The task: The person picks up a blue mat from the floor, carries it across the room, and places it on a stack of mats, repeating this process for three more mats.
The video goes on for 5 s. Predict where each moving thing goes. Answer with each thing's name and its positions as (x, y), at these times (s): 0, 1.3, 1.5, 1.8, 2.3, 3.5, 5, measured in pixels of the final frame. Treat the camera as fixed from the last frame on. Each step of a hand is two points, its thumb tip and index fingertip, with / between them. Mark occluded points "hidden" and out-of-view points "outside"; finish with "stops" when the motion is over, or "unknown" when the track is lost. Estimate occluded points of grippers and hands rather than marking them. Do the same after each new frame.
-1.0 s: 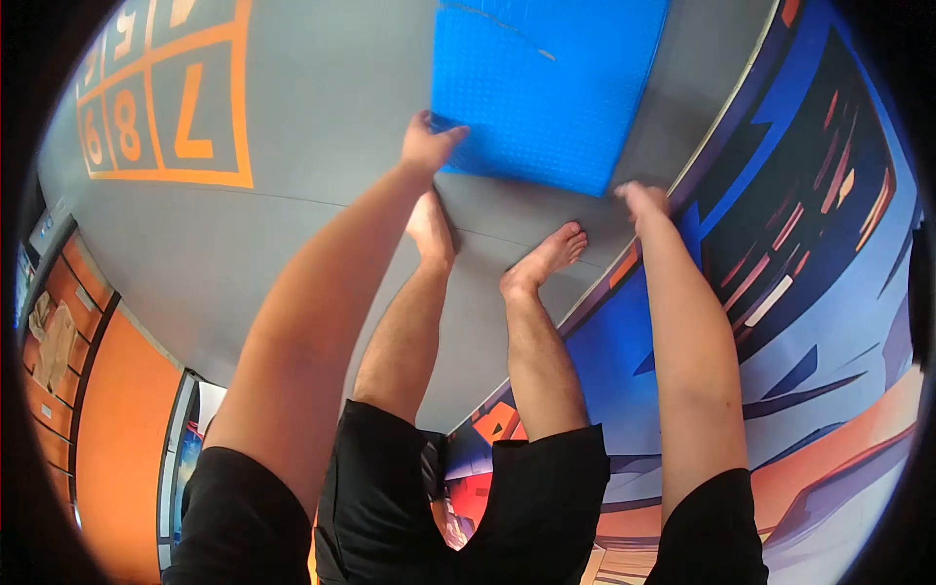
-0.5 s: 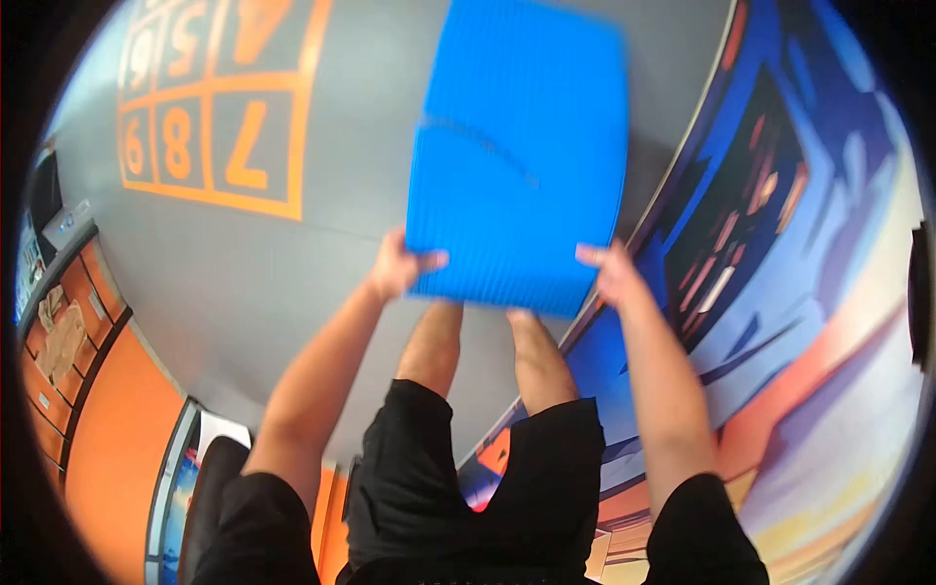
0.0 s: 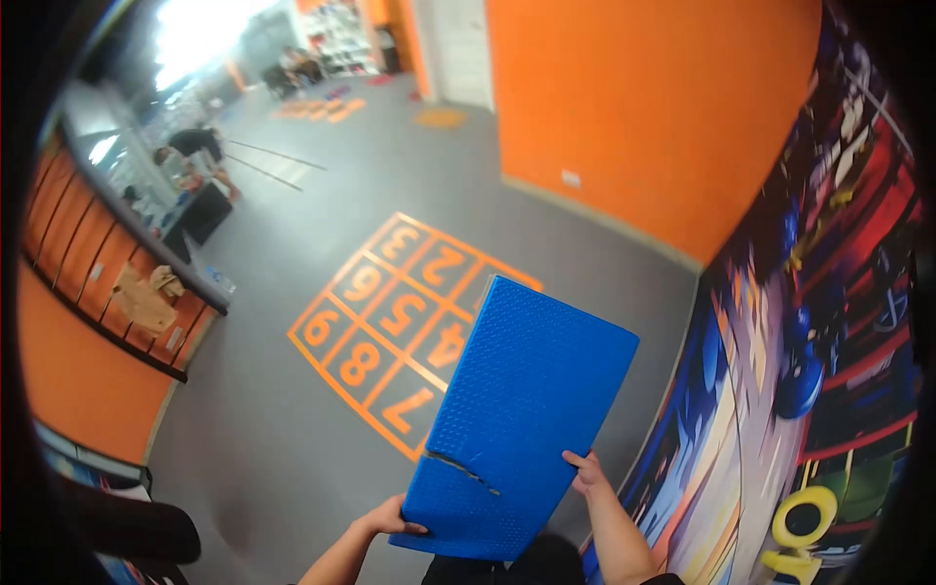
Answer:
right hand: (565, 453)/(567, 435) outside outside unknown

